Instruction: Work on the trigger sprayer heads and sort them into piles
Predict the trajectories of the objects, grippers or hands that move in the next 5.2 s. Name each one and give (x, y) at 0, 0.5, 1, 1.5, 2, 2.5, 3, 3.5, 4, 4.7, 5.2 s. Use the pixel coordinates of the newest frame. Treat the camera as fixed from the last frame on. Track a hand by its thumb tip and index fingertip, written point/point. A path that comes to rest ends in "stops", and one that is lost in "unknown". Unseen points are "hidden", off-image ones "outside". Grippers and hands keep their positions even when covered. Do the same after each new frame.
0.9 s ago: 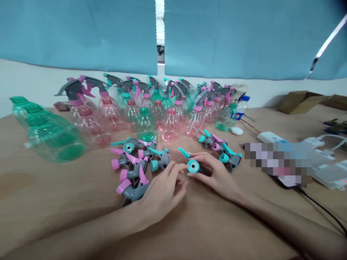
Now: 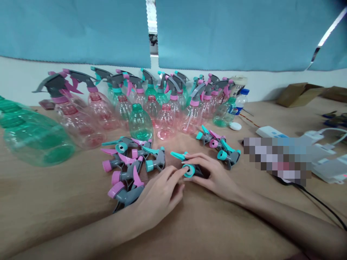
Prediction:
teal and grey trigger sprayer head: (194, 170) (195, 170) (193, 174) (193, 178) (194, 177) (193, 176) (194, 177) (196, 170) (194, 176) stops
left hand: (180, 185)/(189, 172) (180, 186)/(190, 172) (179, 185)/(186, 179) (179, 185)/(183, 184) (180, 184)/(180, 188) (180, 181)/(181, 186) (184, 181)/(182, 189) (182, 179)/(187, 175) (175, 181)/(187, 185) (179, 181)/(195, 178) (187, 192)/(197, 184)
right hand: (189, 177)/(184, 166) (189, 178)/(183, 166) (187, 181)/(182, 172) (187, 185)/(182, 176) (187, 184)/(182, 174) (187, 183)/(183, 172) (187, 185)/(182, 173) (190, 178)/(186, 166) (188, 185)/(189, 172) (188, 191)/(186, 174) (191, 184)/(187, 171)

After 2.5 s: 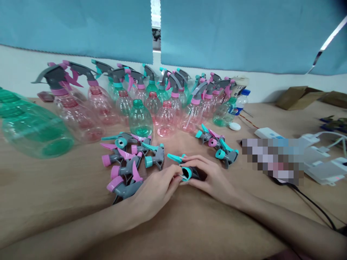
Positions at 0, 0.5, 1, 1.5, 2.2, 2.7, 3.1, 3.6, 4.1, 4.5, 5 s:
left hand: (178, 178)/(179, 182) (182, 178)/(180, 185) (180, 175)/(185, 172) (174, 177)/(185, 181) (178, 178)/(193, 174) (185, 188)/(195, 181) (186, 189)/(194, 182) (183, 191)/(192, 186) (183, 189)/(189, 182) (183, 186)/(187, 175) (186, 192)/(191, 179)
right hand: (185, 180)/(181, 168) (185, 182)/(180, 170) (188, 175)/(185, 163) (186, 181)/(188, 169) (186, 187)/(184, 171) (188, 181)/(186, 168) (189, 182)/(185, 169) (188, 185)/(184, 171) stops

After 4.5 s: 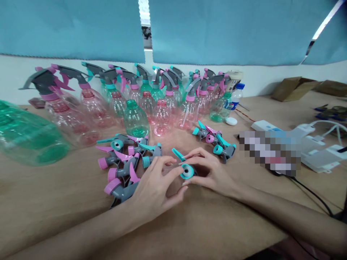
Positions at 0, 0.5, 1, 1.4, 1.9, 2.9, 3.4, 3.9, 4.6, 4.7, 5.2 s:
teal and grey trigger sprayer head: (189, 171) (189, 173) (190, 164) (216, 133) (212, 137) (209, 147) stops
pink and grey trigger sprayer head: (122, 191) (122, 191) (122, 191) (122, 191) (122, 191) (122, 191) (122, 191) (118, 193) (198, 152) (193, 164) (183, 164)
left hand: (182, 184)/(185, 173) (184, 190)/(189, 177) (179, 181)/(185, 165) (176, 180)/(184, 167) (175, 178)/(183, 166) (188, 208)/(189, 209) (188, 204)/(187, 205) (186, 206)/(184, 204) (177, 188)/(181, 183) (175, 184)/(179, 178) (174, 176)/(178, 167)
right hand: (185, 184)/(181, 168) (184, 183)/(181, 168) (186, 174)/(186, 161) (209, 142)/(212, 126) (209, 145)/(207, 130) (147, 171)/(145, 157) (137, 176)/(138, 169) (107, 205)/(122, 199) (192, 164)/(192, 158) (192, 171)/(189, 163) (183, 172)/(178, 161)

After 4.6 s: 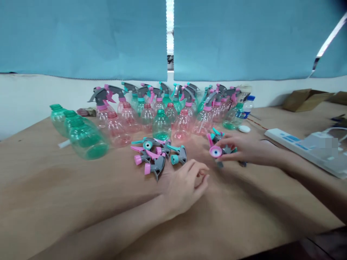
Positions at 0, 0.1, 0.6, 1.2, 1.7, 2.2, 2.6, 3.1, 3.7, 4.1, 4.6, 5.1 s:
pink and grey trigger sprayer head: (219, 151) (214, 162) (205, 161) (205, 163) (206, 163) (206, 164) (205, 165) (205, 168) (203, 170) (205, 166) (205, 168) (204, 162)
left hand: (204, 178)/(207, 174) (202, 175)/(205, 171) (199, 170)/(202, 162) (200, 171)/(207, 161) (198, 170)/(206, 161) (198, 169)/(208, 162) (199, 171)/(207, 162) (199, 174)/(207, 166) (198, 176)/(204, 174) (198, 172)/(203, 169) (198, 175)/(204, 169) (197, 163)/(197, 166)
right hand: (215, 160)/(214, 156) (214, 166)/(210, 161) (206, 167)/(201, 158) (205, 170)/(200, 159) (206, 169)/(199, 156) (205, 170)/(199, 159) (205, 172)/(198, 159) (206, 174)/(199, 163) (204, 177)/(198, 167) (205, 173)/(198, 162) (205, 173)/(197, 163) (205, 168)/(199, 158)

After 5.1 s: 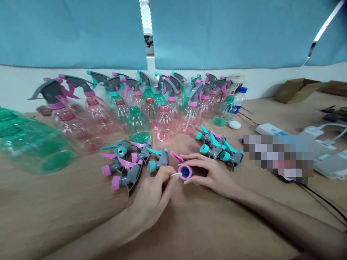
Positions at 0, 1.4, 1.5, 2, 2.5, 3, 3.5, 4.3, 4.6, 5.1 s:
pink and grey trigger sprayer head: (187, 172) (189, 169) (190, 170) (185, 179) (187, 179) (188, 179) (190, 178) (191, 179) (191, 178) (190, 173)
left hand: (175, 178)/(176, 181) (173, 177)/(182, 179) (174, 177)/(181, 178) (180, 177)/(184, 178) (176, 180)/(189, 182) (185, 189)/(195, 186) (186, 193)/(193, 185) (189, 196)/(194, 187) (185, 192)/(191, 187) (192, 197)/(193, 177)
right hand: (185, 182)/(179, 169) (188, 175)/(184, 166) (189, 175)/(184, 166) (184, 187)/(180, 174) (184, 191)/(182, 176) (187, 187)/(183, 177) (188, 186)/(184, 174) (189, 186)/(185, 175) (189, 185)/(185, 174) (190, 178)/(185, 168)

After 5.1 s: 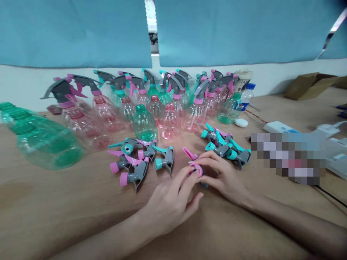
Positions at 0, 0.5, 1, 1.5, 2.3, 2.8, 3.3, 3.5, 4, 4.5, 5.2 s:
pink and grey trigger sprayer head: (197, 170) (197, 171) (197, 173) (196, 173) (198, 176) (213, 160) (242, 120) (226, 144) (226, 144) (230, 147) (230, 147)
teal and grey trigger sprayer head: (166, 160) (166, 160) (166, 160) (166, 160) (166, 160) (166, 163) (168, 161) (170, 162) (176, 168) (174, 170) (180, 171)
left hand: (199, 194)/(200, 174) (191, 187)/(196, 175) (195, 192)/(199, 178) (194, 189)/(196, 179) (191, 185)/(196, 176) (171, 172)/(171, 157) (165, 169)/(164, 156) (166, 169)/(167, 159) (174, 174)/(177, 166) (172, 175)/(176, 170) (175, 179)/(185, 165)
right hand: (196, 176)/(191, 166) (195, 177)/(192, 167) (195, 180)/(192, 169) (194, 180)/(189, 169) (194, 182)/(194, 173) (206, 168)/(206, 156) (233, 131)/(231, 122) (219, 151)/(216, 139) (215, 154)/(213, 134) (183, 178)/(176, 165) (181, 185)/(180, 170)

